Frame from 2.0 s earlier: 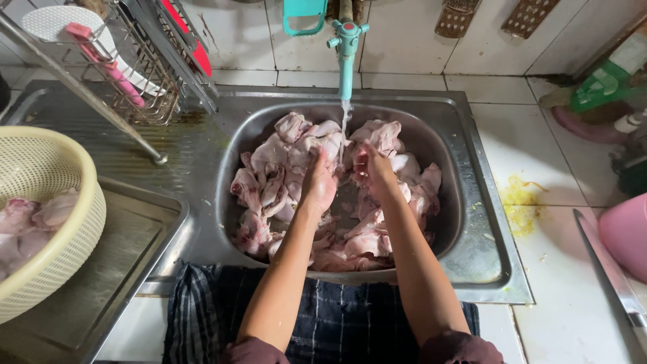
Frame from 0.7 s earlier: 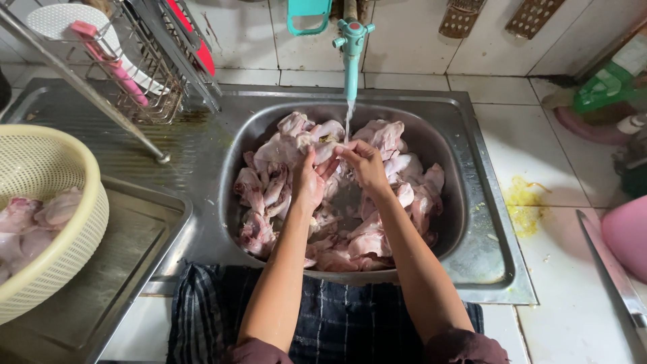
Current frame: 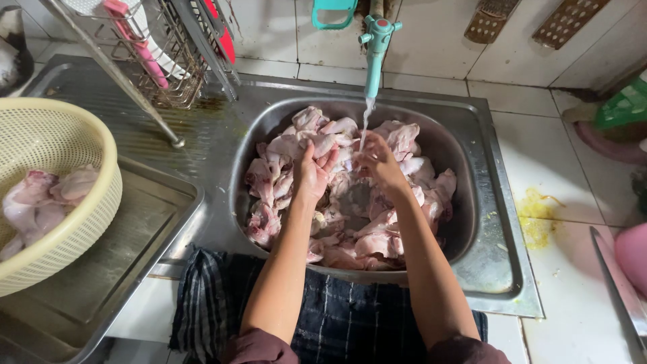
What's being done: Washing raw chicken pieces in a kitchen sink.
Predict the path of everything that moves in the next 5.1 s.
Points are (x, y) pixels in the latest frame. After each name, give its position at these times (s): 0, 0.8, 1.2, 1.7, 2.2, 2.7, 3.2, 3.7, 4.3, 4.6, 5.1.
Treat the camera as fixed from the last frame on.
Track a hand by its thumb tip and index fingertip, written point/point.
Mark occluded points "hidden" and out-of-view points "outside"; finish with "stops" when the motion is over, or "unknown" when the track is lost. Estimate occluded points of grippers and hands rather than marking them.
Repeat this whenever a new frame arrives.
raw chicken piece with loose skin: (323, 147) (321, 139) (348, 153) (347, 152) (351, 155) (326, 143) (341, 150) (343, 164) (370, 157) (362, 149) (365, 151)
left hand: (309, 136)/(318, 141) (299, 135)/(308, 139) (340, 140)/(343, 144) (341, 144)/(345, 145) (344, 153)/(348, 151) (323, 142)/(328, 138) (333, 140)/(338, 139) (333, 142)/(345, 156) (377, 169)/(371, 164) (355, 154)/(349, 156) (358, 158)/(350, 161)
right hand: (354, 152)/(359, 134) (345, 165)/(347, 141) (376, 138)/(375, 145) (373, 145)/(371, 146) (367, 149)/(364, 150) (361, 151)/(356, 150) (363, 144)/(362, 151) (345, 174)/(351, 123) (374, 157)/(374, 139) (372, 153)/(375, 144) (385, 161)/(390, 153)

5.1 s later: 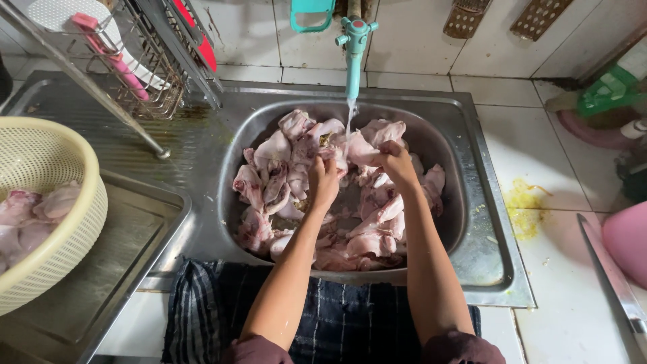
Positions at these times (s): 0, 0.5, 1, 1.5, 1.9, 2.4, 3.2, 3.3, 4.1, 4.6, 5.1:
raw chicken piece with loose skin: (351, 151) (345, 187) (343, 181) (344, 185) (344, 187) (343, 190) (346, 179) (350, 176) stops
left hand: (343, 158)/(337, 162) (336, 156)/(337, 164) (329, 154)/(330, 156) (331, 156)/(331, 155) (339, 152)/(341, 159) (332, 154)/(341, 154) (337, 151)/(332, 150) (354, 169)/(346, 152) (339, 153)/(343, 158) (346, 163)/(343, 161) (345, 157)/(338, 150)
right hand: (371, 159)/(377, 151) (344, 177)/(347, 166) (346, 158)/(350, 166) (341, 167)/(340, 168) (338, 166)/(340, 163) (342, 160)/(350, 173) (342, 153)/(347, 164) (346, 147)/(348, 154) (354, 144)/(350, 151) stops

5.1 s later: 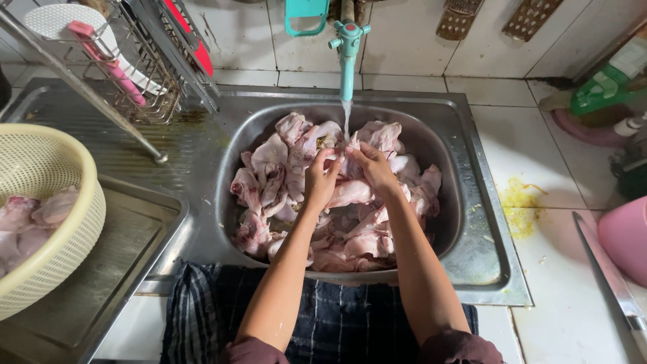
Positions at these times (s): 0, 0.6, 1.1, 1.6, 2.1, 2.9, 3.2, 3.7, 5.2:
raw chicken piece with loose skin: (349, 182) (346, 188) (340, 195) (339, 199) (338, 200) (333, 203) (332, 197) (331, 165) (342, 208)
left hand: (343, 159)/(335, 151) (344, 159)/(341, 158) (340, 167)/(345, 173) (343, 177)/(342, 186) (346, 173)/(344, 185) (342, 183)/(339, 192) (333, 166)/(336, 176) (315, 148)/(312, 147) (342, 167)/(345, 171)
right hand: (350, 149)/(348, 154) (342, 161)/(348, 170) (347, 147)/(351, 162) (333, 158)/(340, 178) (341, 157)/(344, 143) (338, 162)/(340, 168) (357, 137)/(356, 152) (364, 157)/(359, 153) (344, 149)/(342, 155)

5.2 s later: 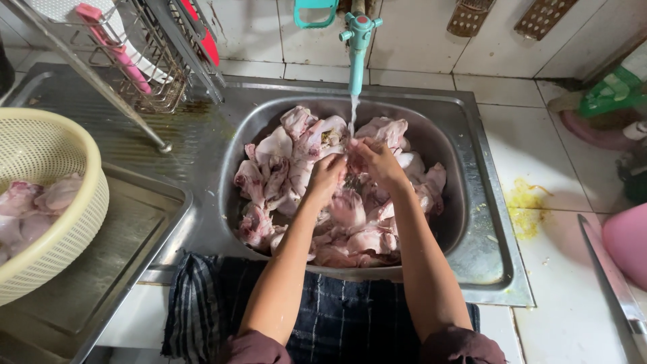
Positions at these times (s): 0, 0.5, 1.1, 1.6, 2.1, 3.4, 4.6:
raw chicken piece with loose skin: (347, 202) (339, 201) (345, 161) (361, 147) (341, 168) (342, 152) (338, 155)
left hand: (348, 161)/(351, 165) (319, 154)/(317, 145) (329, 148)/(331, 157) (333, 148)/(337, 147) (328, 142)/(332, 144) (336, 145)/(334, 140) (327, 144)/(336, 153)
right hand: (351, 143)/(349, 148) (331, 200)/(326, 180) (351, 165)/(345, 142) (380, 134)/(361, 129) (345, 138)/(340, 152) (354, 139)/(354, 134) (333, 155)/(339, 140)

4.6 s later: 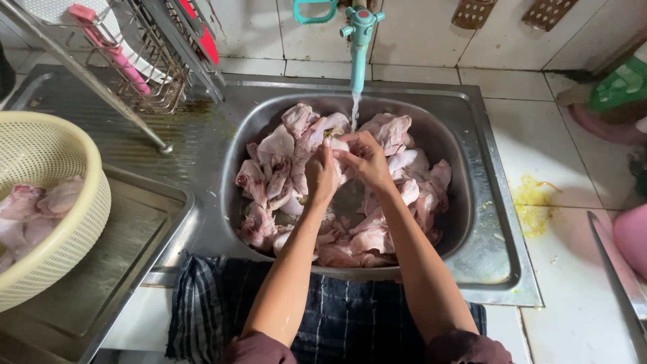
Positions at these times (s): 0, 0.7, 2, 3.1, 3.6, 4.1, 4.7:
raw chicken piece with loose skin: (339, 154) (336, 156) (331, 144) (341, 153) (341, 141) (310, 142) (317, 147)
left hand: (328, 143)/(337, 152) (325, 141)/(339, 152) (337, 146)/(329, 143) (338, 143)/(339, 151) (344, 149)/(339, 148) (324, 148)/(320, 141) (330, 151)/(328, 146)
right hand: (334, 154)/(340, 139) (353, 135)/(354, 148) (373, 131)/(366, 122) (356, 139)/(354, 129) (363, 125)/(357, 143) (347, 143)/(350, 132) (340, 152)/(339, 147)

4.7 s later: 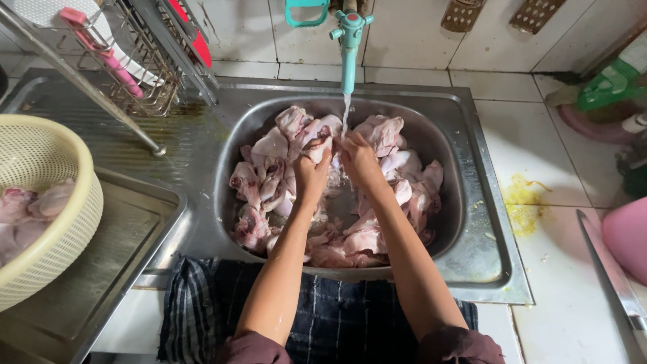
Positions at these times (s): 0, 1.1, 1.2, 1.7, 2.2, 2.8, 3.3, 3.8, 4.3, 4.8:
raw chicken piece with loose skin: (317, 148) (313, 143) (316, 143) (329, 156) (328, 157) (343, 152) (347, 147) (344, 149) (343, 150) (348, 155)
left hand: (330, 152)/(328, 147) (316, 152)/(315, 149) (317, 152)/(315, 150) (320, 155)/(318, 151) (308, 152)/(314, 148) (361, 168)/(337, 128) (349, 161)/(335, 134) (347, 157)/(334, 134) (342, 160)/(331, 141) (342, 158)/(340, 147)
right hand: (340, 152)/(340, 148) (364, 130)/(364, 147) (354, 136)/(359, 153) (330, 149)/(335, 139) (359, 132)/(349, 138) (350, 145)/(350, 150) (363, 145)/(358, 136) (360, 143)/(357, 139) (361, 138)/(357, 135) (346, 148)/(349, 143)

